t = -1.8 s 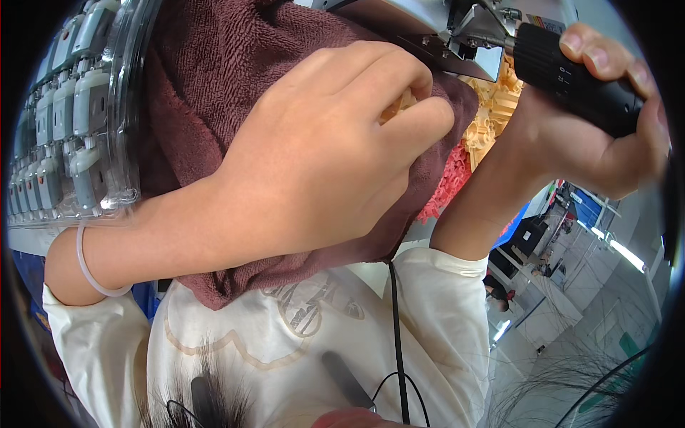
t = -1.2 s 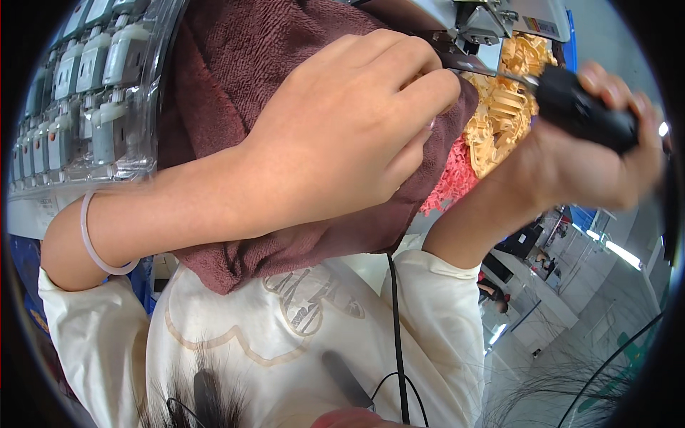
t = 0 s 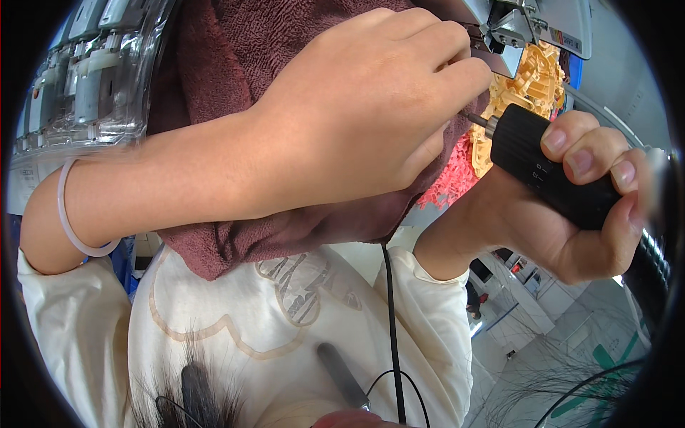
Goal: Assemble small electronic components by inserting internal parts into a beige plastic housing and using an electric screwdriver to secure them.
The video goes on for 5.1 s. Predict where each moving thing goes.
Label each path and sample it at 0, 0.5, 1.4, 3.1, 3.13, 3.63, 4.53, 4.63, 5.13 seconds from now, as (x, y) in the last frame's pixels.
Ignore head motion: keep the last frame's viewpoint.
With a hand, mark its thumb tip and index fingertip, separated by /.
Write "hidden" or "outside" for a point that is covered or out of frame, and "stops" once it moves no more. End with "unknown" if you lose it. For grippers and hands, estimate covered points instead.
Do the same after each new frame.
black electric screwdriver: (591, 195) (580, 202) (559, 307) (462, 374) (467, 376) (547, 254) (480, 114) stops
maroon towel: (278, 96) (278, 96) (278, 96) (317, 87) (315, 86) (306, 127) stops
beige plastic housing: hidden hidden hidden hidden hidden hidden (519, 104) (507, 92) (474, 154)
right hand: (629, 227)/(620, 180) (632, 246)/(629, 194) (570, 293)/(610, 265) (497, 297)/(572, 226) (512, 301)/(576, 243) (544, 219)/(571, 191) (513, 104)/(535, 90) (502, 103)/(525, 92) (460, 179)/(495, 187)

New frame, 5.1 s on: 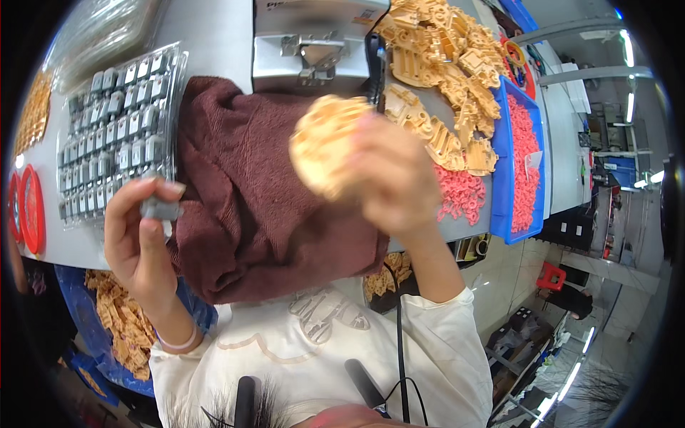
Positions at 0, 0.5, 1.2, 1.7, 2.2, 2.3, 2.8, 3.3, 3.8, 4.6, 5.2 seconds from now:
black electric screwdriver: (376, 75) (376, 75) (376, 75) (376, 75) (376, 75) (376, 75) (376, 75) (376, 75) (376, 75) (367, 116) (374, 106)
beige plastic housing: (334, 146) (302, 182) (306, 181) (300, 166) (300, 160) (300, 159) (304, 160) (305, 163) (316, 174) (318, 175) (310, 165)
small silver motor: (161, 208) (312, 147) (315, 158) (313, 145) (315, 138) (314, 138) (318, 138) (313, 139) hidden hidden hidden
small pink plastic bracket: hidden hidden hidden hidden hidden hidden (435, 157) (311, 132) (332, 132) (323, 135) (315, 137)
left hand: (143, 222)/(143, 179) (299, 154)/(309, 128) (306, 222)/(326, 143) (304, 208)/(327, 126) (308, 204)/(324, 124) (308, 204)/(323, 125) (310, 202)/(323, 119) (307, 195)/(311, 92) (316, 188)/(320, 96) (321, 146)/(321, 124) (316, 145)/(316, 129)
right hand: (350, 169)/(351, 153) (356, 215)/(366, 181) (426, 181)/(432, 173) (419, 181)/(428, 174) (425, 175)/(438, 173) (426, 172)/(438, 172) (430, 157)/(441, 156) (321, 135)/(320, 124) (323, 148)/(333, 139) (363, 144)/(384, 114) (368, 147)/(394, 112)

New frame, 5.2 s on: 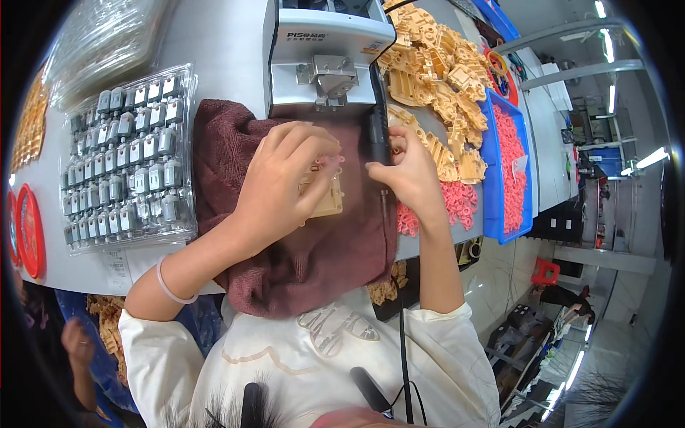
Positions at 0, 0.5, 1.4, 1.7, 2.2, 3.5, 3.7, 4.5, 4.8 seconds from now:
black electric screwdriver: (378, 128) (452, 101) (434, 35) (420, 48) (383, 33) (423, 131) (417, 132) (422, 112) (444, 37)
beige plastic housing: (324, 187) (329, 193) (333, 201) (335, 202) (337, 205) stops
small pink plastic bracket: (329, 162) (334, 169) (341, 170) hidden hidden (336, 167) stops
left hand: (329, 168)/(329, 153) (331, 174)/(334, 158) (327, 182)/(333, 161) (330, 181)/(337, 159) (332, 180)/(337, 158) (324, 177)/(331, 155) stops
right hand: (371, 166)/(393, 131) (443, 171)/(441, 110) outside (411, 23)/outside outside (427, 100)/(408, 99) (416, 108)/(394, 103) (426, 93)/(410, 80) (451, 3)/(447, 9)

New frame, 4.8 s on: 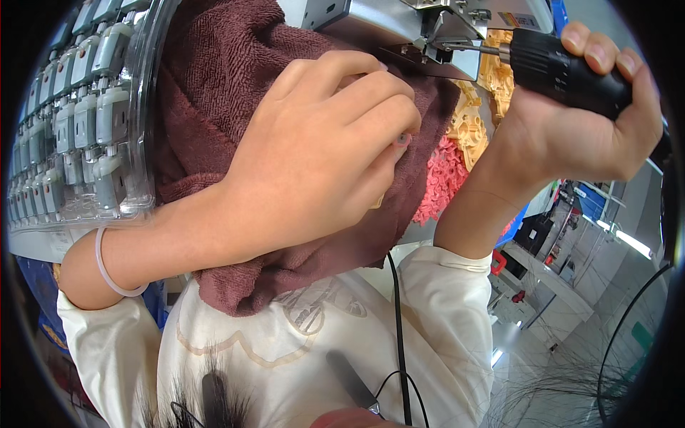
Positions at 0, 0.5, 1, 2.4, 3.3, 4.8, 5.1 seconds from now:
black electric screwdriver: (599, 83) (570, 59) (601, 165) (523, 225) (586, 340) (449, 126) (449, 126)
left hand: (377, 146)/(402, 125) (380, 148)/(406, 128) (384, 143)/(404, 122) (382, 142)/(404, 115) (372, 197)/(396, 157) unknown
right hand: (638, 83)/(627, 76) (628, 67)/(613, 57) (660, 171)/(646, 142) (592, 211)/(559, 183) (604, 304)/(646, 266) (454, 116)/(472, 80) (505, 49)/(514, 48)

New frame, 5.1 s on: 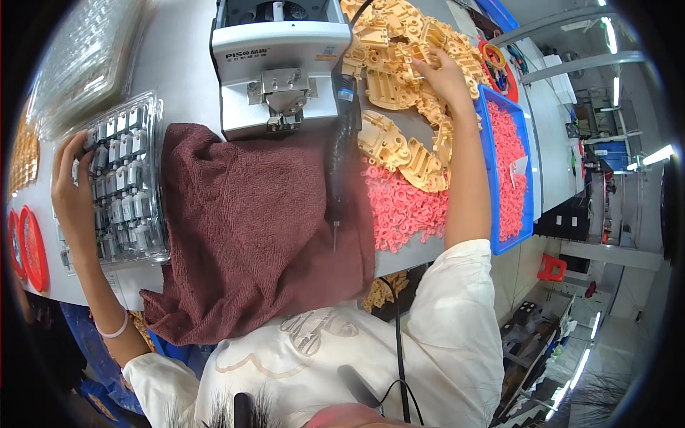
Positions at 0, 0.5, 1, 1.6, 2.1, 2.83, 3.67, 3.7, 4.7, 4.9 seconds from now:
beige plastic housing: (426, 73) (416, 111) (269, 188) (273, 206) (263, 204) (262, 204) (281, 201) (281, 202) (293, 209) (291, 193)
small silver motor: (90, 140) (79, 155) (60, 160) hidden hidden (271, 186) hidden hidden hidden hidden
small pink plastic bracket: hidden hidden hidden hidden hidden (367, 168) (274, 179) (275, 179) (290, 176) (284, 180)
left hand: (80, 154)/(79, 131) (72, 162)/(71, 143) (52, 174)/(57, 143) (278, 183)/(278, 167) (273, 187)/(278, 181) (285, 219)/(280, 170) (300, 236)/(292, 142) (300, 234)/(291, 140) (296, 234)/(277, 147) (293, 221)/(280, 151)
right hand: (417, 60)/(430, 54) (456, 121)/(432, 96) (244, 256)/(266, 197) (384, 221)/(403, 190) (403, 195)/(410, 177) (373, 179)/(375, 171) (300, 171)/(293, 161) (294, 179)/(286, 169) (289, 185)/(295, 166) (336, 178)/(359, 139)

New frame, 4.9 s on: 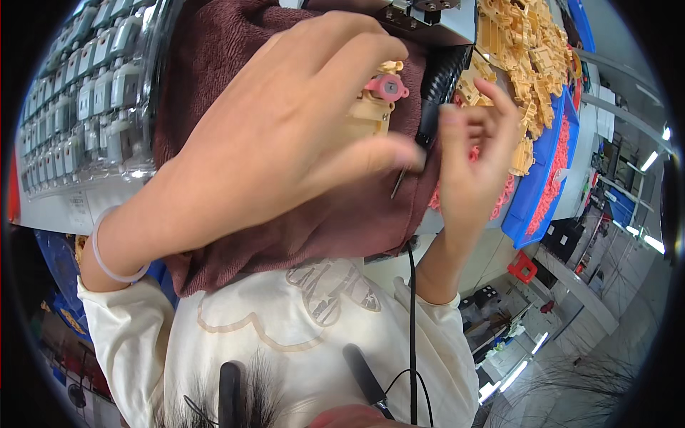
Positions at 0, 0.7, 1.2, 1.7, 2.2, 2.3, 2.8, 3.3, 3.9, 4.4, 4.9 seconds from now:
black electric screwdriver: (440, 86) (645, 187) (589, 4) (580, 2) (604, 76) (618, 125) (588, 121) (585, 118) (584, 129) (584, 122) (587, 135)
beige plastic housing: (370, 107) (364, 121) (360, 114) (363, 117) (361, 115) (361, 113) (361, 117) (361, 115) stops
left hand: (370, 148)/(400, 46) (379, 105)/(385, 80) (379, 103)/(389, 81) (378, 107)/(390, 82) (378, 98)/(386, 75) (381, 99)/(387, 76) (379, 101)/(385, 77) (376, 104)/(387, 81) (377, 100)/(387, 76) stops
right hand: (430, 110)/(470, 80) (623, 234)/(627, 102) unknown

